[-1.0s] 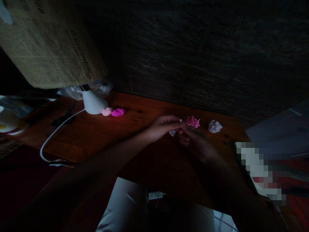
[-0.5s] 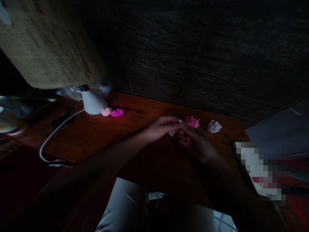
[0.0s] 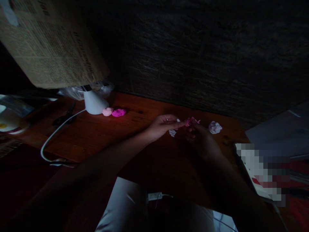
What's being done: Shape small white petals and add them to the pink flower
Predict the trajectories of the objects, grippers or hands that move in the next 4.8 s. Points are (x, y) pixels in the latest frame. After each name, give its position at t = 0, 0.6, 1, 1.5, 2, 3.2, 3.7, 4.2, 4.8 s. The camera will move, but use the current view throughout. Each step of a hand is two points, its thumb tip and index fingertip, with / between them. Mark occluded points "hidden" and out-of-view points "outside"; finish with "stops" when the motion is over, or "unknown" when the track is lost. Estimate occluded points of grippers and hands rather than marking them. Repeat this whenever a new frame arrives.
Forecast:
thin white clay petal: (178, 121) (177, 119) (178, 119) (178, 121) (179, 121) (185, 127) (186, 125) (187, 124) (184, 123)
left hand: (183, 124)/(180, 124) (184, 122)/(179, 123) (183, 122)/(184, 122) (183, 125)/(178, 123) (182, 118)/(185, 119) (186, 125)/(185, 135) (185, 123)/(184, 133) (187, 126)/(186, 129) (186, 124)/(184, 128)

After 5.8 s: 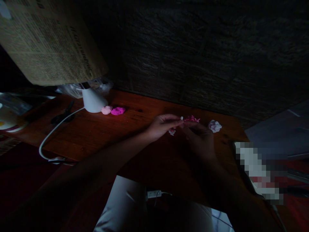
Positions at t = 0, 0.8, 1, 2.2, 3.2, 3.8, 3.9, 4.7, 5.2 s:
left hand: (183, 122)/(181, 121) (184, 121)/(182, 121) (184, 121)/(182, 121) (181, 120)/(181, 123) (180, 116)/(182, 120) (182, 120)/(181, 124) (182, 120)/(180, 124) (184, 125)/(183, 125) (183, 125)/(182, 124)
right hand: (181, 125)/(181, 124) (179, 127)/(179, 125) (179, 127)/(178, 126) (181, 127)/(179, 129) stops

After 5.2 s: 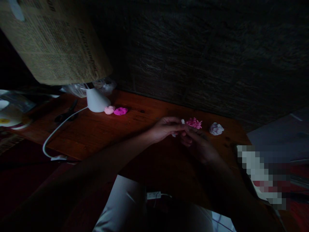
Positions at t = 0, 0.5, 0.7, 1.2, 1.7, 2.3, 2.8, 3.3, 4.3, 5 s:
thin white clay petal: (183, 122) (184, 122) (184, 121) (184, 120) (184, 122) (183, 122) (183, 123) (182, 124) (181, 135) (181, 135)
small white clay lump: (174, 135) (174, 135) (174, 135) (174, 135) (174, 135) (174, 135) (174, 135) (174, 135) (177, 131) (184, 128)
left hand: (186, 127)/(184, 126) (187, 128)/(186, 128) (187, 126)/(188, 125) (187, 124)/(188, 125) (186, 122)/(188, 122) (185, 123)/(184, 115) (184, 121)/(183, 115) (183, 120)/(183, 114) (177, 132)/(176, 130) (184, 130)/(183, 124)
right hand: (185, 129)/(183, 131) (186, 129)/(185, 132) (186, 128)/(185, 130) (185, 127)/(184, 130) (185, 126)/(186, 130) (184, 127)/(184, 128) (184, 127)/(184, 129) (183, 127)/(183, 129) (182, 143)/(179, 145) (186, 130)/(181, 129)

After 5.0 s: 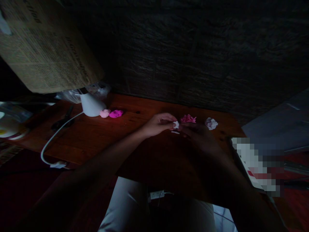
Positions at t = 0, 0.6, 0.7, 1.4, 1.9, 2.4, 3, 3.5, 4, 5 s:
left hand: (177, 127)/(177, 122) (177, 127)/(178, 123) (178, 128)/(178, 124) (177, 127)/(176, 123) (177, 125)/(175, 121) (176, 121)/(175, 117) (177, 127)/(176, 121) (178, 132)/(178, 129) (179, 128)/(178, 124) (182, 128)/(181, 125)
right hand: (179, 127)/(176, 127) (178, 128)/(176, 127) (178, 128)/(176, 128) (178, 128)/(176, 128) (178, 128)/(176, 130) (181, 129)/(180, 129) (183, 127)/(179, 126) (180, 131)/(177, 130) (179, 126)/(178, 129) (182, 123)/(181, 121)

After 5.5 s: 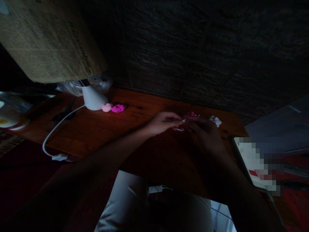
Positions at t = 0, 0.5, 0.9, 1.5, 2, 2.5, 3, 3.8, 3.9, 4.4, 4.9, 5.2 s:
small white clay lump: (183, 121) (179, 117) (180, 122) (182, 124) (183, 118) (182, 117) (179, 115) (178, 122) (179, 121) (184, 124) (186, 123) (188, 121)
left hand: (185, 124)/(183, 122) (182, 118)/(181, 116) (183, 121)/(182, 119) (183, 126)/(182, 124) (182, 115)/(180, 115) (183, 122)/(180, 117) (182, 120)/(178, 115) (177, 124)/(177, 123) (179, 124)/(179, 122) (183, 127)/(182, 123) (184, 125)/(186, 123) (186, 126)/(185, 122)
right hand: (187, 121)/(184, 120) (186, 126)/(183, 126) (185, 124)/(182, 122) (181, 128)/(180, 125) (183, 121)/(184, 119) (183, 122)/(184, 119) (182, 121)/(181, 119) (186, 132)/(184, 132) (186, 131)/(184, 133) (186, 123)/(183, 124) (185, 126)/(183, 126) (187, 123)/(184, 123)

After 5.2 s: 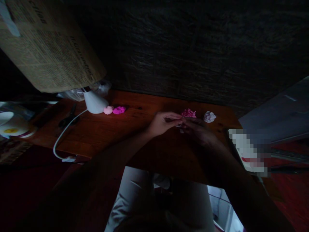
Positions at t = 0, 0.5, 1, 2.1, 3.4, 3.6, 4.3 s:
small white clay lump: (186, 117) (190, 113) (195, 111) (191, 112) (172, 112) (175, 113) (176, 111)
left hand: (184, 123)/(183, 119) (183, 115)/(185, 114) (176, 108)/(175, 111) (187, 113)/(185, 115) (178, 113)/(172, 119) (179, 114)/(173, 120) (180, 115)/(177, 117)
right hand: (184, 120)/(182, 120) (188, 115)/(185, 114) (192, 111)/(190, 110) (188, 114)/(188, 113) (183, 126)/(182, 125) (185, 122)/(182, 125) (187, 123)/(183, 123)

